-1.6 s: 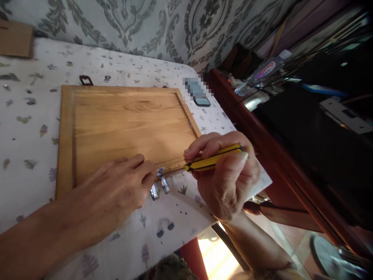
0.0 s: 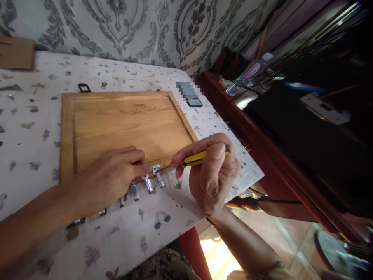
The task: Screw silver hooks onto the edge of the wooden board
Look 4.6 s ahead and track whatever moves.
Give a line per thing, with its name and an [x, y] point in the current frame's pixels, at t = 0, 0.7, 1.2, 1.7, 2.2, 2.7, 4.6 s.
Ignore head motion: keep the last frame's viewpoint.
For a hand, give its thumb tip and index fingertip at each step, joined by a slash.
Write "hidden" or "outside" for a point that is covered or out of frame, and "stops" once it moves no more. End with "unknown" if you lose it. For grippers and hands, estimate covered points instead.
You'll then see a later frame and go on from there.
yellow and black screwdriver: [192, 159] [192, 160] [190, 160] [189, 162] [188, 161] [188, 161] [181, 166]
silver hook rail: [133, 188] [123, 193] [122, 193] [121, 194] [123, 198] [123, 199] [120, 186]
left hand: [135, 167]/[148, 179] [130, 166]/[150, 177] [136, 168]/[147, 182] [139, 166]/[153, 174] [150, 168]/[149, 177] [147, 169]/[143, 181] unknown
right hand: [213, 141]/[195, 155] [212, 141]/[194, 156] [214, 141]/[195, 155] [209, 141]/[192, 155] [206, 139]/[191, 153] [208, 138]/[191, 155] [202, 138]/[189, 153]

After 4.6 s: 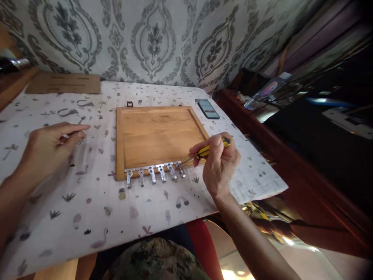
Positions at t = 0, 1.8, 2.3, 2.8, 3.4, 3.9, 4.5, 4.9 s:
yellow and black screwdriver: [202, 152] [204, 154] [205, 154] [207, 154] [208, 153] stops
silver hook rail: [154, 170] [154, 170] [154, 170] [154, 170] [153, 177] stops
right hand: [216, 132]/[208, 147] [218, 133]/[209, 148] [220, 132]/[209, 149] [222, 133]/[209, 149] [220, 136]/[208, 151] [223, 137]/[209, 151] stops

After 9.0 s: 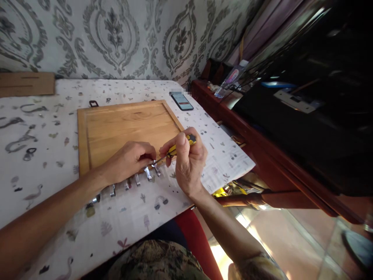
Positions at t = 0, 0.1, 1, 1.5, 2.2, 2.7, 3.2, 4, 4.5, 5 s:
yellow and black screwdriver: [173, 150] [173, 150] [172, 150] [172, 150] [170, 149] [171, 145] [169, 144] [166, 143] [165, 143] [164, 139]
left hand: [154, 160]/[155, 165] [153, 160]/[154, 166] [151, 157]/[152, 164] [137, 162]/[153, 168] [140, 166]/[146, 175] stops
right hand: [179, 131]/[175, 146] [179, 131]/[175, 146] [179, 130]/[174, 147] [178, 129]/[173, 146] [177, 129]/[172, 147] [181, 122]/[176, 140] [174, 122]/[173, 141] [168, 121]/[171, 137] [165, 122]/[169, 138] [172, 124]/[160, 120]

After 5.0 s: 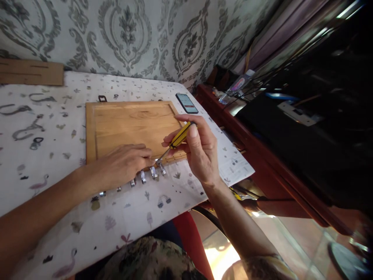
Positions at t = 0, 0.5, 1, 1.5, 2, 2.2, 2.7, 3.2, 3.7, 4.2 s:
right hand: [189, 124]/[174, 120] [174, 131]/[186, 124] [181, 129]/[190, 130] [183, 127]/[191, 129] [179, 132]/[190, 133] [183, 132]/[177, 119] [173, 136]/[181, 130] [171, 141]/[182, 136] [168, 145]/[177, 140] [172, 146]/[172, 133]

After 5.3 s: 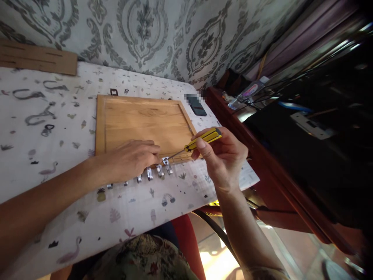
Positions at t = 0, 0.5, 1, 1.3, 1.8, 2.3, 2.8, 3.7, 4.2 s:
silver hook rail: [139, 177] [139, 177] [139, 177] [139, 176] [141, 167] [138, 167] [133, 175] [139, 173] [139, 172]
left hand: [153, 163]/[155, 171] [154, 165]/[156, 172] [154, 162]/[156, 170] [151, 160]/[155, 169] [103, 142]/[123, 151] [160, 199]/[172, 185] [168, 213]/[178, 188] [170, 209]/[175, 187] [167, 207]/[173, 185]
right hand: [192, 140]/[198, 140] [187, 140]/[193, 142] [177, 145]/[186, 145] [179, 144]/[188, 145] [182, 139]/[186, 142] [184, 141]/[190, 144] [193, 148]/[196, 140] [189, 146]/[191, 141] [192, 147]/[195, 142]

